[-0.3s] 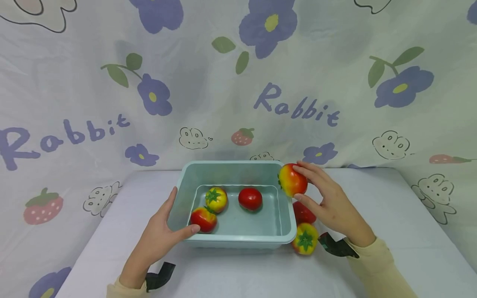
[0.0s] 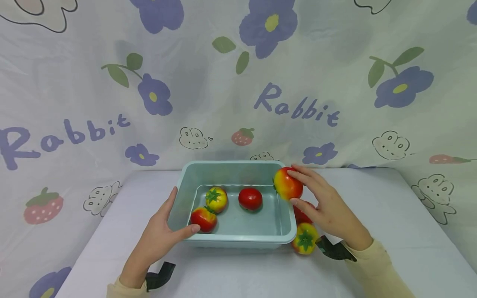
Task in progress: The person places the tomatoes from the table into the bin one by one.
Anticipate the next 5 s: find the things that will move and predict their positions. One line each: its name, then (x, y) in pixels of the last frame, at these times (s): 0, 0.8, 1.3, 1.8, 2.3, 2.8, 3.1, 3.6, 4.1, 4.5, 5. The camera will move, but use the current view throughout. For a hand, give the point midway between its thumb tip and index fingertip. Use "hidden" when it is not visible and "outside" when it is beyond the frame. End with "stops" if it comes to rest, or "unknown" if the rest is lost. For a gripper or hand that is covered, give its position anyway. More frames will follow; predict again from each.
red and yellow tomato: (288, 184) (280, 192) (273, 202) (270, 208) (241, 227) stops
right hand: (283, 189) (274, 199) (267, 208) (263, 213) (265, 210) (277, 196) (283, 190) (291, 184) (292, 188) (294, 192) (292, 201)

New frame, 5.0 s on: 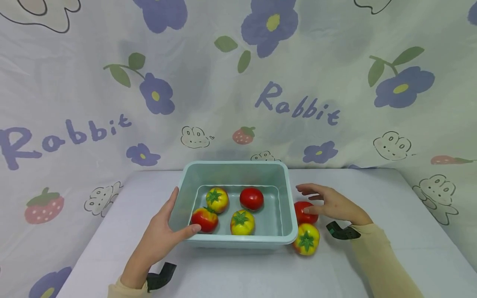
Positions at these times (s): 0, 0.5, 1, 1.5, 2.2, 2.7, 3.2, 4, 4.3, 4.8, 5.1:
mostly red tomato: (306, 213) (306, 213) (304, 211) (303, 206) (304, 193) (304, 188) (305, 187) (305, 183) (302, 184) (297, 189) (289, 196)
right hand: (294, 201) (294, 207) (293, 209) (294, 204) (296, 191) (298, 187) (298, 184) (300, 181) (298, 184) (292, 190) (284, 197)

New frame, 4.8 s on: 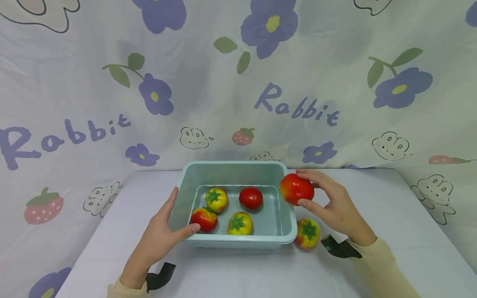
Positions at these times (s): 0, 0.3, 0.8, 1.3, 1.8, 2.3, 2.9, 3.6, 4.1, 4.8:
mostly red tomato: (297, 190) (289, 196) (281, 203) (276, 209) (272, 213) (266, 217) stops
right hand: (291, 191) (284, 198) (275, 207) (269, 213) (264, 218) (265, 219) (284, 203) (302, 205) (302, 219) (301, 223)

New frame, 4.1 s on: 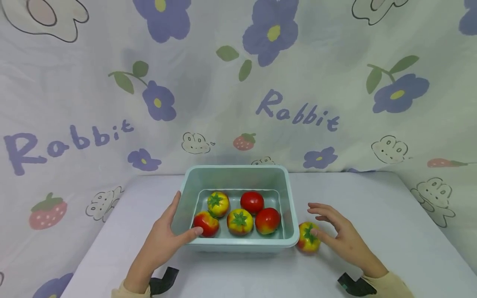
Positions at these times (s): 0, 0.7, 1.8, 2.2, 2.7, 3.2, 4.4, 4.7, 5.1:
yellow and red tomato with green top: (308, 237) (308, 237) (310, 237) (309, 237) (311, 233) (314, 227) (317, 211) (315, 207) (311, 200)
right hand: (304, 223) (302, 226) (301, 238) (300, 238) (302, 234) (306, 228) (312, 213) (311, 209) (306, 202)

